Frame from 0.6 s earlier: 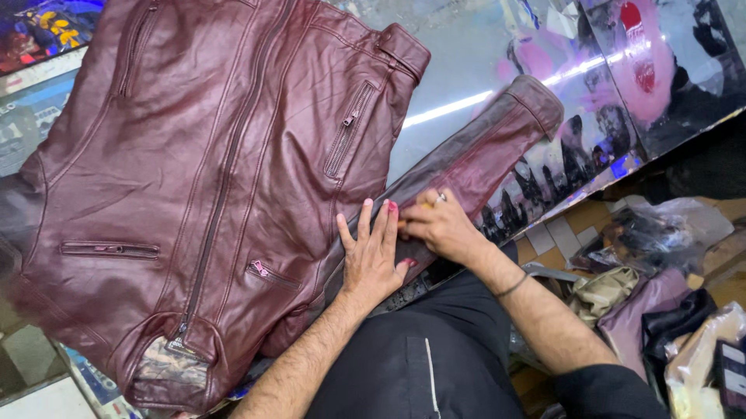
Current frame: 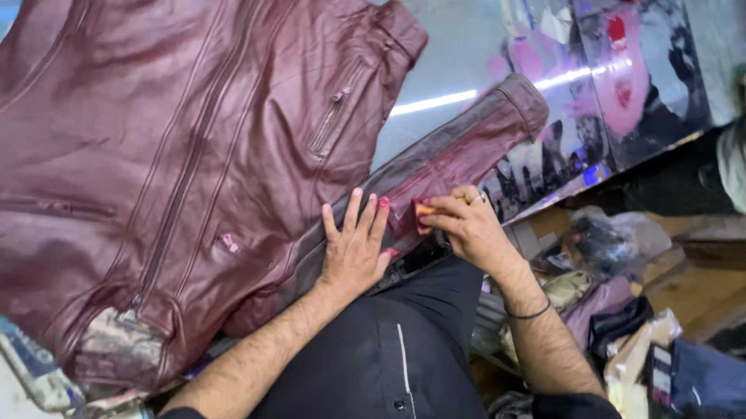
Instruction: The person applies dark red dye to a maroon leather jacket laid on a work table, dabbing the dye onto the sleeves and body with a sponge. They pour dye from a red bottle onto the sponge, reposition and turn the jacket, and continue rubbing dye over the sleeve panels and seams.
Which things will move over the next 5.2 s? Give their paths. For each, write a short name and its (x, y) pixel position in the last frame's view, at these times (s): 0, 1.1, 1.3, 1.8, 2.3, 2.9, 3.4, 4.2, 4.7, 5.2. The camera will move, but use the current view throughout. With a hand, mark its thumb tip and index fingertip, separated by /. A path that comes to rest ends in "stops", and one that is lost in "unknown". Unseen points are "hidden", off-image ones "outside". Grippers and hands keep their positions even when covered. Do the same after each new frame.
small orange dye-stained sponge: (424, 216) (420, 244) (411, 234) (424, 227) (409, 236) (439, 223) (456, 199) (436, 209) (418, 215) (406, 203)
right hand: (440, 233)/(421, 223) (435, 255)/(422, 254) (421, 249)/(406, 241) (431, 245)/(418, 241) (420, 249)/(405, 238) (443, 238)/(434, 229) (453, 218)/(441, 213) (443, 215)/(440, 208) (428, 224)/(425, 217) (413, 214)/(408, 202)

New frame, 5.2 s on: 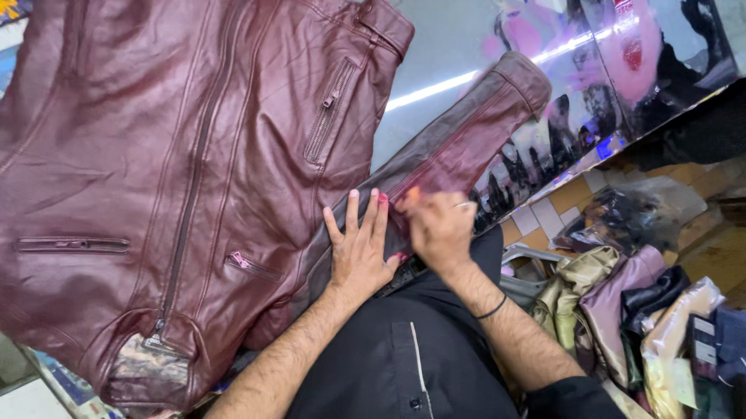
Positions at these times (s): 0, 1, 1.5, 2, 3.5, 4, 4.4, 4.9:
small orange dye-stained sponge: (410, 198) (413, 214) (444, 220) (478, 160) (449, 154) (446, 154) (464, 131) (521, 123)
right hand: (419, 208)/(413, 197) (420, 227)/(410, 217) (450, 231)/(447, 224) (476, 179)/(464, 174) (439, 170)/(432, 164) (438, 173)/(430, 166) (463, 144)/(455, 139) (515, 143)/(520, 127)

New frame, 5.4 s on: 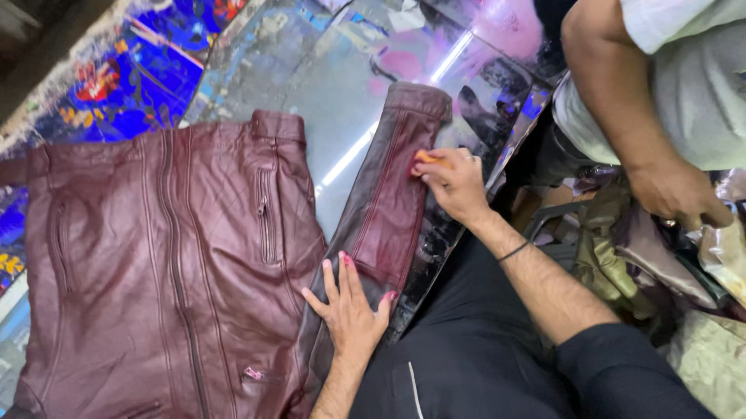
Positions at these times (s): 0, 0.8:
small orange dye-stained sponge: (423, 161) (493, 86)
left hand: (388, 297)/(344, 258) (402, 166)/(396, 136)
right hand: (426, 179)/(420, 170) (493, 93)/(501, 71)

